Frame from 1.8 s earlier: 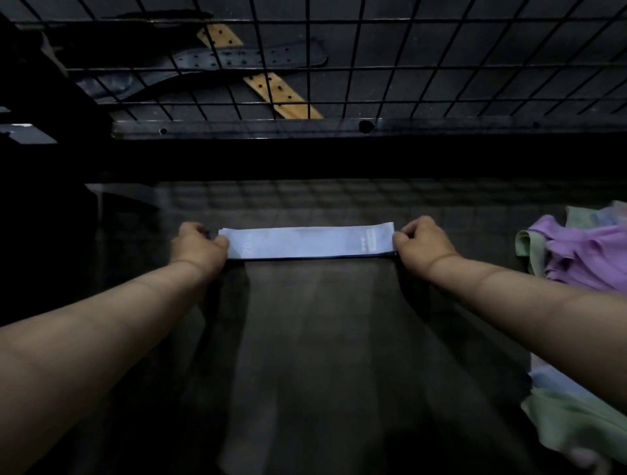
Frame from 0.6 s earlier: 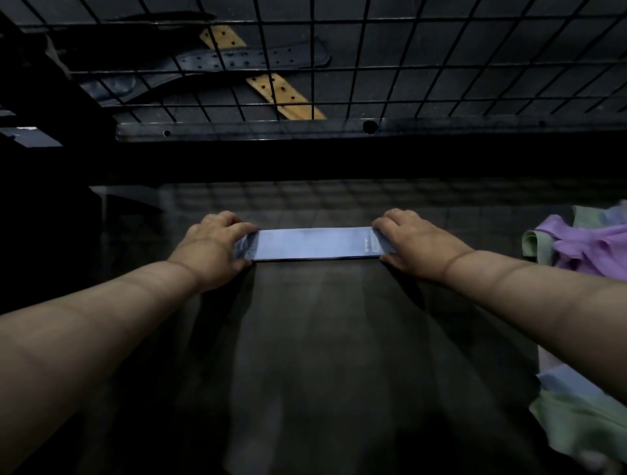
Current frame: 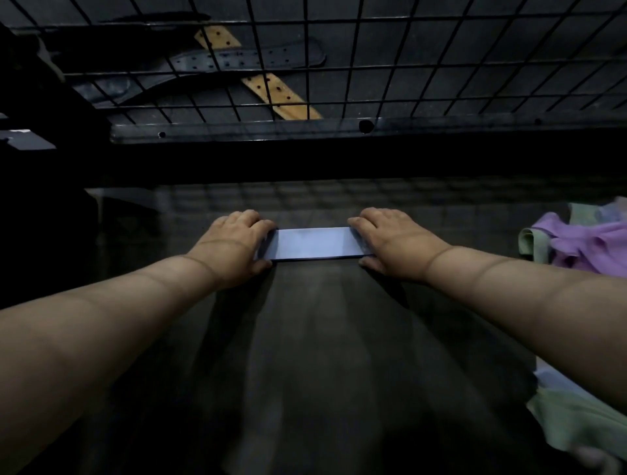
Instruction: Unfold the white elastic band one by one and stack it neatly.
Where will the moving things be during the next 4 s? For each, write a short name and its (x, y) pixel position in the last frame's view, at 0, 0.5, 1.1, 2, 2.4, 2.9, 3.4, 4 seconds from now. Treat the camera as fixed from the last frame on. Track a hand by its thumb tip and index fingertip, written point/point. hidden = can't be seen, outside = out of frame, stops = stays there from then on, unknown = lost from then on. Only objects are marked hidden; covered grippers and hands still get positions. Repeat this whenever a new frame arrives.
pale blue-white elastic band: (311, 243) (329, 245) stops
pale blue-white elastic band: hidden outside outside outside outside outside (575, 255) (497, 296)
left hand: (272, 264)/(272, 223) (377, 273)/(377, 257) (572, 334)/(574, 317) outside outside (503, 273)/(523, 255) (512, 247)/(511, 220) (498, 291)/(500, 285)
right hand: (358, 259)/(350, 217) (505, 315)/(502, 287) outside outside outside outside outside (484, 329)/(466, 297)

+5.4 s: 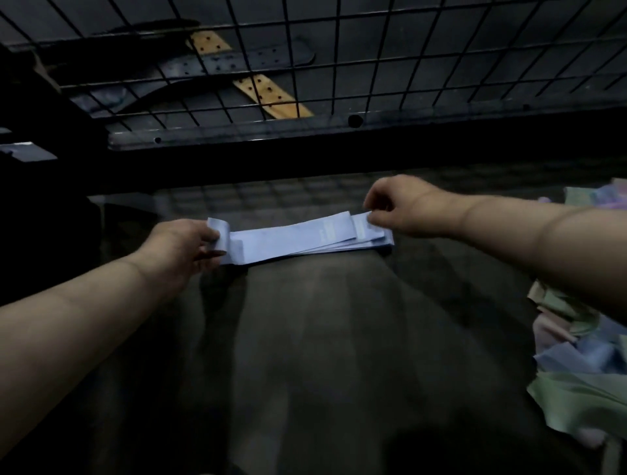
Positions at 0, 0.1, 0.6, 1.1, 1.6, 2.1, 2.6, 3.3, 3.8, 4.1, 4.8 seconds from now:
pale blue-white elastic band: (284, 240) (283, 241) (281, 243) (300, 238) (307, 239) (303, 240) (307, 240) stops
left hand: (214, 235)/(219, 230) (218, 239)/(222, 233) (212, 239)/(219, 228) (235, 250)/(217, 223) (240, 261)/(240, 222) (236, 244)/(209, 222) (247, 263)/(230, 214) (255, 262)/(255, 220) (261, 262)/(257, 222) (266, 256)/(262, 222) (259, 251)/(236, 207)
right hand: (368, 213)/(367, 206) (350, 224)/(356, 218) (353, 222)/(358, 234) (378, 233)/(389, 214) (377, 250)/(372, 212) (375, 244)/(393, 225) (377, 255)/(373, 203) (364, 255)/(361, 218) (360, 251)/(359, 219) (357, 247)/(356, 218) (376, 251)/(387, 200)

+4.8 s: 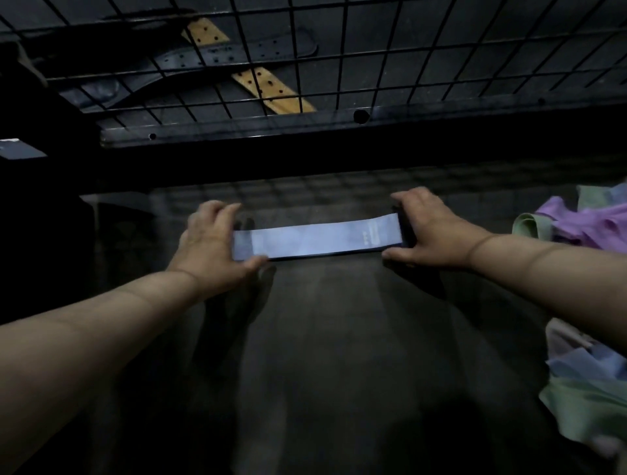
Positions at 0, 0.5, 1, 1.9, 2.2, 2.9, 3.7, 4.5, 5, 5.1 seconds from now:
left hand: (260, 252)/(236, 206) (220, 236)/(223, 239) (257, 224)/(232, 202) outside/(616, 332) outside outside outside unknown
right hand: (383, 252)/(394, 198) (394, 224)/(403, 233) (411, 243)/(421, 246) outside outside outside outside outside unknown

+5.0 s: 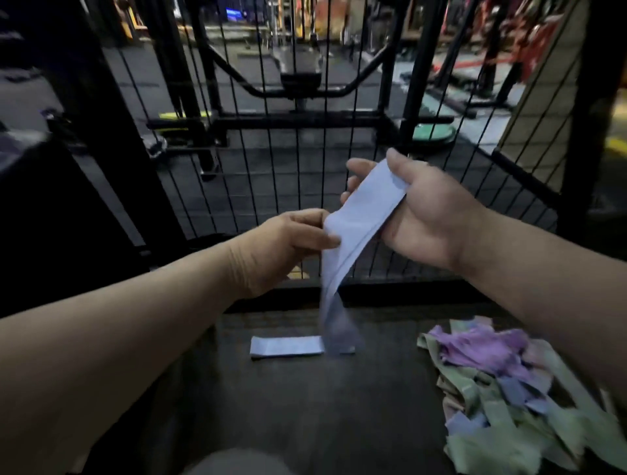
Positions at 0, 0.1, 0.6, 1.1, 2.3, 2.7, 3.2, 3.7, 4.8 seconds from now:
pale blue-white elastic band: (345, 245) (327, 257) (321, 307) (178, 454) (279, 316) (295, 325) (295, 335) (300, 336) (300, 333)
left hand: (338, 246)/(346, 238) (338, 244)/(340, 235) (337, 259)/(350, 236) (283, 349)/(318, 350) (228, 311)/(229, 306) (255, 326)/(257, 322) (254, 337)/(256, 333) (268, 361)/(271, 330) (268, 359)/(265, 324)
right hand: (389, 153)/(348, 169) (372, 159)/(345, 171) (331, 216)/(322, 209) (343, 202)/(331, 217) (342, 309)/(342, 305) (346, 326)/(344, 323) (343, 340)/(345, 337) (340, 359)/(337, 328) (339, 352)/(343, 325)

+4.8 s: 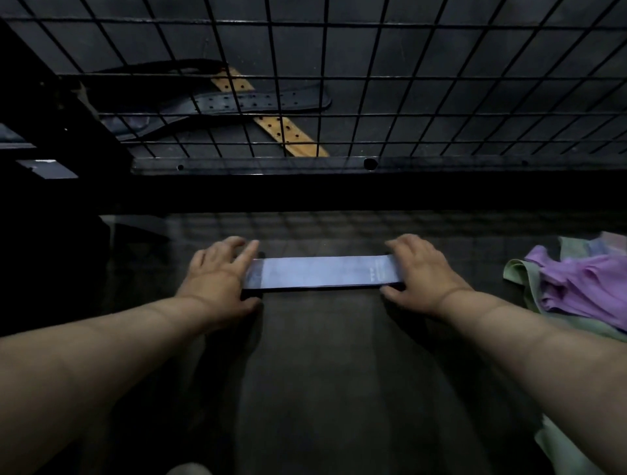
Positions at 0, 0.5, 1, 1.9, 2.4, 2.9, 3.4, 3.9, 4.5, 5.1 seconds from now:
pale blue-white elastic band: (321, 271) (321, 271) (324, 273) (339, 285) stops
pale blue-white elastic band: hidden hidden hidden (531, 386) (520, 391) (570, 317) (571, 293) (492, 275) (438, 271) (409, 281)
left hand: (261, 293)/(253, 235) (259, 288)/(263, 247) (264, 289)/(265, 250) (543, 388)/(536, 362) (585, 405)/(565, 390) outside/(614, 343) (574, 356)/(575, 354) (429, 266)/(439, 257) (380, 318)/(386, 280) (328, 301)/(336, 292)
right hand: (381, 286)/(388, 240) (380, 287)/(377, 247) (374, 288)/(375, 247) (624, 441)/(604, 424) (577, 404)/(577, 400) outside outside (620, 285)/(593, 251) (537, 253)/(511, 242) (518, 277)/(495, 260)

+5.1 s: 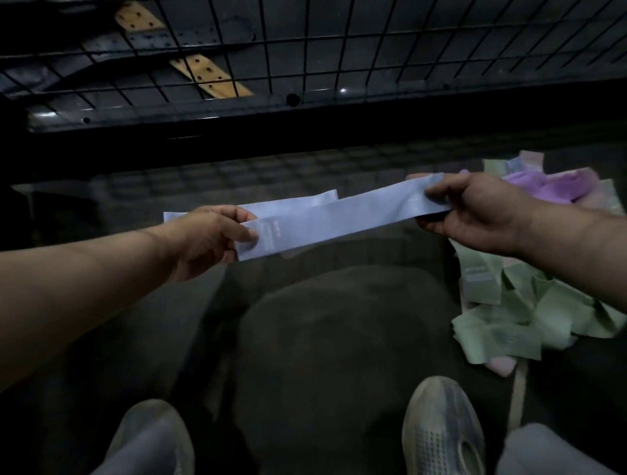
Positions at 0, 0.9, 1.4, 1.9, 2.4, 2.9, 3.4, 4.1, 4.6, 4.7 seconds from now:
pale blue-white elastic band: (343, 216) (314, 282) (304, 257) (281, 201) (255, 208) (254, 213) (262, 215) stops
left hand: (255, 239)/(260, 229) (300, 270)/(307, 261) (308, 249)/(316, 235) (220, 266)/(223, 263) (175, 208)/(173, 206) (171, 216)/(165, 209) (197, 243)/(195, 199) (164, 217)/(168, 221) (206, 243)/(191, 184) (201, 248)/(197, 191)
right hand: (425, 194)/(405, 181) (307, 279)/(300, 249) (305, 196)/(308, 206) (353, 129)/(349, 135) (329, 190)/(332, 194) (330, 201)/(342, 193) (325, 222)/(321, 184) (339, 198)/(346, 208) (322, 229)/(312, 178) (319, 230)/(308, 181)

